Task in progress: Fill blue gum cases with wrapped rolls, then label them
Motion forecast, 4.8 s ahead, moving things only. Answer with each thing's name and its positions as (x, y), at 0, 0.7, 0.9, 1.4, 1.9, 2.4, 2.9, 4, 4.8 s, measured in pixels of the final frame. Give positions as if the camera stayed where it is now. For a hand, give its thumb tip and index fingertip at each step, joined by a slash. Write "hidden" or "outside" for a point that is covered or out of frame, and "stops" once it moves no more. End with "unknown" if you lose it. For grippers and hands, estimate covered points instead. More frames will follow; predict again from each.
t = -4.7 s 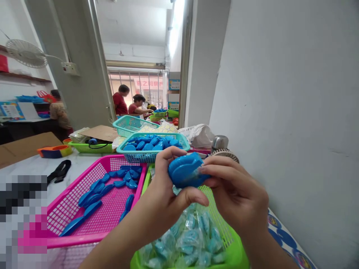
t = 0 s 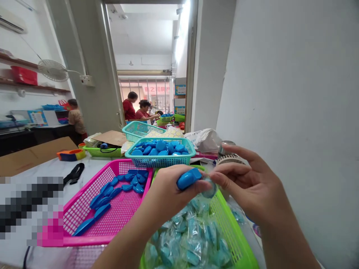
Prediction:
blue plastic gum case: (189, 179) (174, 206) (176, 220) (166, 172) (164, 176) (174, 193) (170, 200) (176, 184) (183, 193)
wrapped light-blue gum roll: (208, 187) (197, 178) (197, 188) (196, 183) (184, 181) (195, 190) (191, 190) hidden hidden
left hand: (208, 180)/(206, 179) (200, 190)/(198, 189) (202, 202)/(200, 198) (153, 174)/(165, 166) (155, 177)/(161, 170) (168, 206)/(173, 184) (179, 231)/(168, 199) (185, 185)/(170, 173) (188, 192)/(175, 157)
right hand: (211, 172)/(220, 147) (207, 203)/(205, 183) (207, 202)/(207, 194) (194, 191)/(202, 170) (198, 190)/(182, 185) (210, 189)/(191, 189) (197, 193)/(191, 194) (196, 196)/(183, 177) (197, 206)/(178, 176)

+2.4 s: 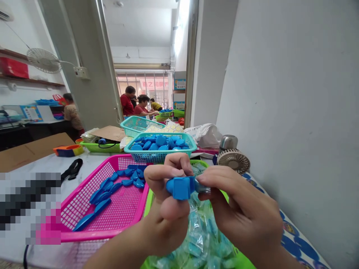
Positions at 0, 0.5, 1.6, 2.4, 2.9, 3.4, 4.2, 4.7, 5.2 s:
blue plastic gum case: (182, 187) (178, 195) (181, 178) (188, 187) (204, 191) (202, 169) (175, 188) hidden hidden
left hand: (176, 201)/(180, 178) (190, 228)/(174, 193) (190, 179)/(173, 167) (193, 186)/(178, 150) (215, 232)/(190, 163) (213, 193)/(201, 161) (183, 187)/(182, 177) (124, 180)/(122, 175) unknown
right hand: (216, 182)/(198, 183) (202, 187)/(197, 188) (201, 190)/(189, 170) (202, 201)/(184, 169) (212, 216)/(220, 193) unknown

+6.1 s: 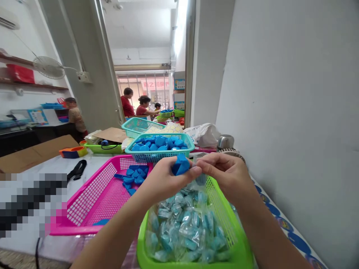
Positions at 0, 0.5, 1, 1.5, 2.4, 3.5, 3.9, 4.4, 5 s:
blue plastic gum case: (181, 165) (175, 167) (172, 165) (171, 169) (172, 175) (186, 169) (193, 186) (208, 173) (201, 167)
wrapped light-blue gum roll: (200, 169) (196, 175) (196, 179) (195, 176) (190, 179) hidden hidden hidden hidden
left hand: (204, 170)/(194, 180) (196, 163)/(191, 162) (155, 144)/(169, 153) (152, 165)/(167, 166) (169, 177)/(169, 168) (195, 172)/(182, 150) (200, 190)/(187, 154) (203, 173)/(183, 150) (196, 166)/(199, 158)
right hand: (197, 164)/(197, 164) (205, 180)/(192, 165) (199, 186)/(205, 184) (193, 179)/(193, 170) (185, 185)/(183, 179) (203, 177)/(192, 173) (210, 186)/(201, 179) (223, 182)/(223, 172) (208, 174)/(206, 154)

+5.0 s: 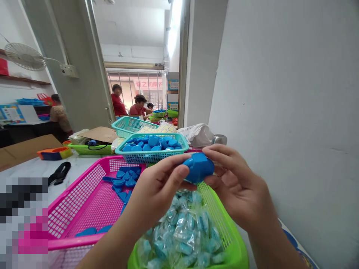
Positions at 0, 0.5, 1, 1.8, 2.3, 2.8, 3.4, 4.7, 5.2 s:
blue plastic gum case: (198, 167) (199, 172) (198, 181) hidden hidden hidden hidden hidden hidden
blue plastic gum case: hidden hidden hidden hidden hidden (118, 194) (162, 173) (164, 167) (159, 165)
wrapped light-blue gum roll: hidden hidden hidden hidden hidden (174, 202) (184, 175) (189, 175) (181, 176)
left hand: (193, 167)/(195, 158) (200, 174)/(195, 165) (201, 182)/(197, 172) (141, 146)/(138, 138) (128, 195)/(128, 186) (120, 203)/(121, 195) (186, 171)/(182, 163) (146, 146)/(148, 154) (126, 158)/(148, 162)
right hand: (206, 175)/(204, 154) (207, 171)/(203, 156) (203, 177)/(205, 171) (170, 224)/(164, 196) (177, 227)/(167, 192) (170, 208)/(170, 201) (189, 180)/(193, 178) (188, 183)/(185, 168) (182, 181)/(178, 174)

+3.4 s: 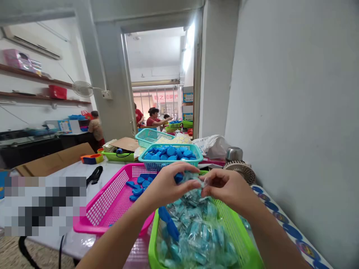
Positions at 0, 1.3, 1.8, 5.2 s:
blue plastic gum case: (178, 178) (181, 172) (177, 170) (189, 180)
left hand: (199, 178)/(196, 171) (169, 156)/(169, 161) (155, 163)/(169, 168) (205, 187)/(198, 180)
right hand: (202, 186)/(206, 185) (200, 187)/(198, 175) (195, 186)/(192, 179) (201, 195)/(199, 185)

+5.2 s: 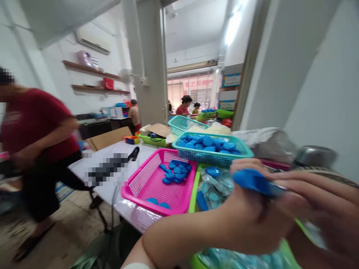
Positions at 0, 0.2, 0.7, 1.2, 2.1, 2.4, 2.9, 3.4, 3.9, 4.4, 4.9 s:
blue plastic gum case: (254, 182) (237, 170) (262, 179) (267, 191) (279, 190) (270, 195) (278, 195) (276, 190) (273, 190) (271, 193) (287, 201)
wrapped light-blue gum roll: (275, 191) (281, 190) (285, 192) (286, 195) (289, 201) (284, 202) (276, 204) (275, 202) (274, 200) hidden hidden
left hand: (302, 204)/(275, 186) (268, 174)/(263, 173) (267, 185)/(266, 152) (283, 201)/(285, 162) (324, 209)/(266, 166) (334, 230)/(285, 177) (319, 215)/(287, 183) (304, 197)/(278, 180) (309, 205)/(269, 175) (286, 194)/(269, 176) (317, 232)/(292, 174)
right hand: (267, 206)/(271, 192) (279, 196)/(285, 169) (303, 200)/(307, 197) (305, 210)/(285, 197) (319, 206)/(314, 187) (320, 221)/(294, 199) (321, 218)/(319, 191) (312, 209)/(316, 212) (320, 223)/(294, 207) (303, 216)/(315, 183) (322, 218)/(323, 212)

